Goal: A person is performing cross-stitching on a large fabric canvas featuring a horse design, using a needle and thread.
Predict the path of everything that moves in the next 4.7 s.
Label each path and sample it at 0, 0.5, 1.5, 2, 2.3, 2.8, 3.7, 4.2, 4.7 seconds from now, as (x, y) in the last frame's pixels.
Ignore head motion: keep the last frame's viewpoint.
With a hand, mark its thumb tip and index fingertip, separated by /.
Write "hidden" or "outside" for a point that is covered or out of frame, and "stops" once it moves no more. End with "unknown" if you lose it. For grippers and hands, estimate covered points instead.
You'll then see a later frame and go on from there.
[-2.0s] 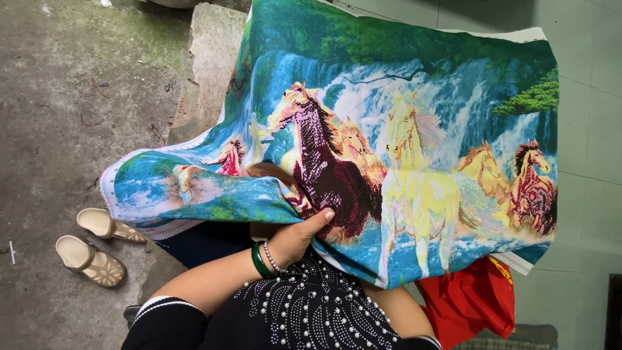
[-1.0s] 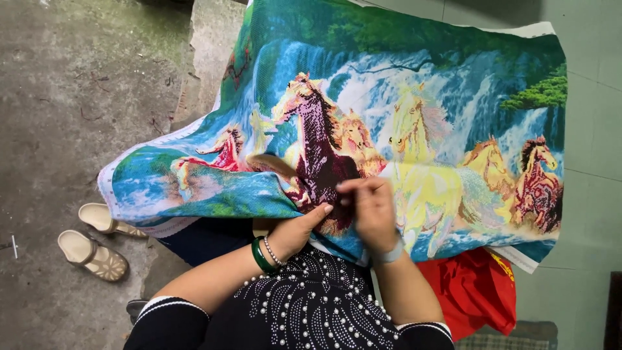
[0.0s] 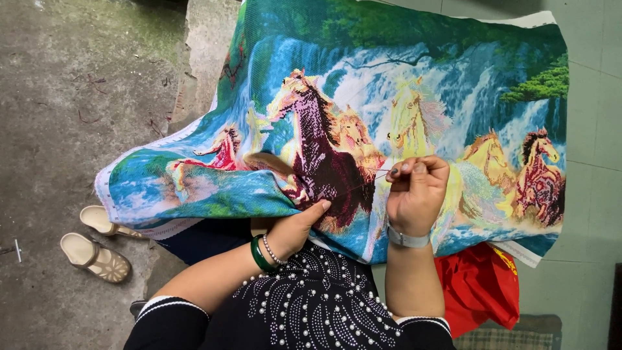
needle with dark thread: (386, 171) (334, 202) (331, 202) (331, 202) (332, 203) (331, 202) (332, 203) (331, 204) (327, 203)
right hand: (421, 162)/(427, 161) (341, 209)/(336, 202) (338, 205)/(333, 203) (338, 200)/(334, 201) (339, 201)/(335, 203) (339, 202)/(335, 204) (339, 201)/(335, 203) (340, 201)/(335, 204) (337, 204)/(328, 196)

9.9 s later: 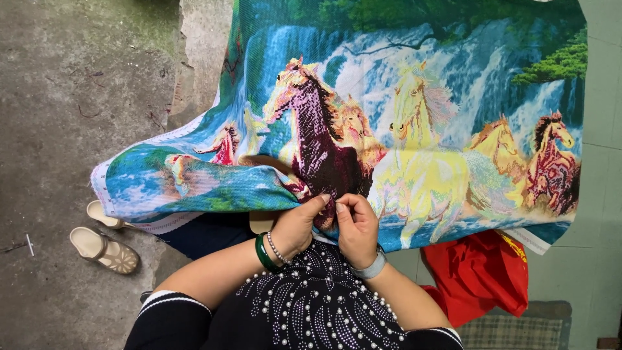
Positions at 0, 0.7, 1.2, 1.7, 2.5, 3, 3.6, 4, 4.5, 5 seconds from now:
needle with dark thread: (333, 201) (335, 202) (337, 203) (325, 198) (384, 172) (384, 172) (336, 205) (337, 198) stops
left hand: (323, 199)/(326, 193) (324, 200)/(329, 195) (328, 203)/(329, 194) (334, 207)/(332, 198) (333, 208)/(338, 199) (338, 207)/(339, 200) (339, 204)/(336, 196) (333, 203)/(331, 192) (327, 205)/(330, 194) (327, 205)/(327, 189)
right hand: (338, 205)/(334, 204) (339, 206)/(335, 206) (338, 205)/(341, 201) (333, 196)/(327, 193) (411, 161)/(413, 161) (413, 162)/(418, 159) (344, 210)/(340, 203) (346, 204)/(341, 199) stops

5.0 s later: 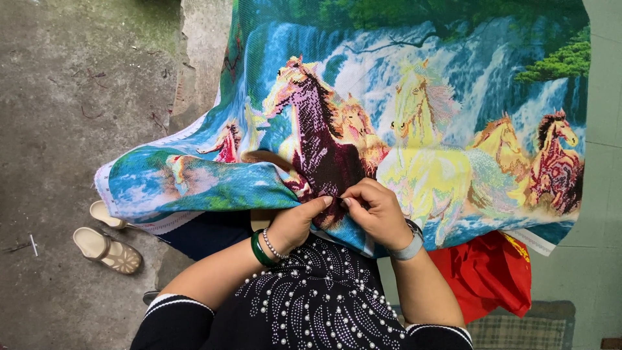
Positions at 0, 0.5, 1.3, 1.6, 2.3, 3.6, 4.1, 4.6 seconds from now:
left hand: (328, 205)/(329, 188) (328, 203)/(327, 184) (326, 198)/(330, 192) (327, 198)/(332, 194) (338, 200)/(338, 194) (325, 206)/(337, 211) (340, 208)/(332, 193) (341, 209)/(332, 192)
right hand: (347, 199)/(344, 200) (347, 198)/(342, 199) (343, 192)/(338, 196) (343, 192)/(338, 195) (343, 195)/(343, 192) (300, 263)/(298, 261) (347, 203)/(344, 194) (347, 200)/(342, 196)

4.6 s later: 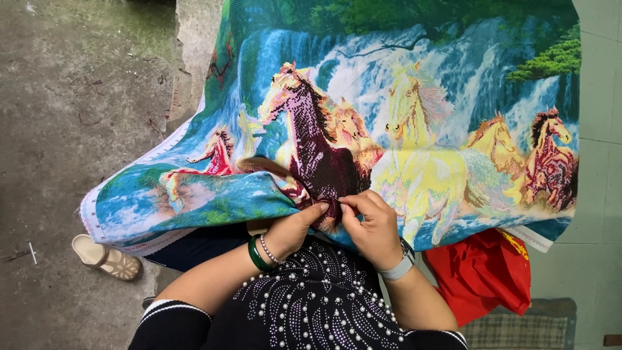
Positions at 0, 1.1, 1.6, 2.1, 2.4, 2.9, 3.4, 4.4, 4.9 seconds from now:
left hand: (339, 213)/(330, 196) (334, 211)/(333, 199) (333, 205)/(328, 197) (329, 207)/(325, 196) (328, 209)/(323, 194) (332, 207)/(327, 194) (329, 205)/(324, 190) (324, 205)/(322, 196) (333, 208)/(330, 195)
right hand: (344, 204)/(340, 200) (336, 201)/(336, 200) (339, 198)/(334, 196) stops

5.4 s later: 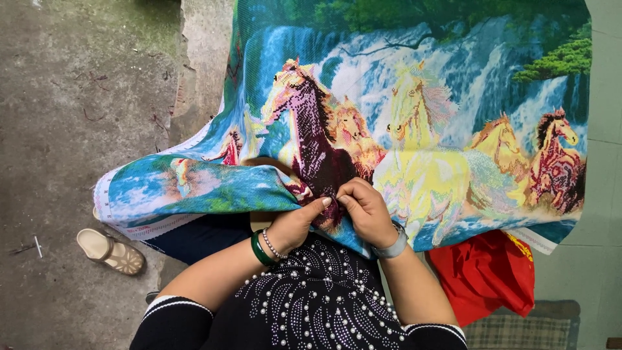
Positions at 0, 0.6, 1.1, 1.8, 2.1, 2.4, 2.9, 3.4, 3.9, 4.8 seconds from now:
needle with dark thread: (335, 197) (321, 199) (314, 218) (305, 247) (348, 199) (334, 195) stops
left hand: (339, 207)/(335, 195) (331, 210)/(331, 195) (324, 207)/(333, 209) (325, 207)/(332, 210) (327, 195)/(327, 186) (329, 197)/(324, 184) (329, 198)/(324, 185) (330, 199)/(329, 192) stops
right hand: (341, 194)/(336, 198) (331, 195)/(324, 193) (299, 256)/(298, 253) (319, 250)/(309, 247) (355, 208)/(350, 199) (341, 201)/(337, 197) stops

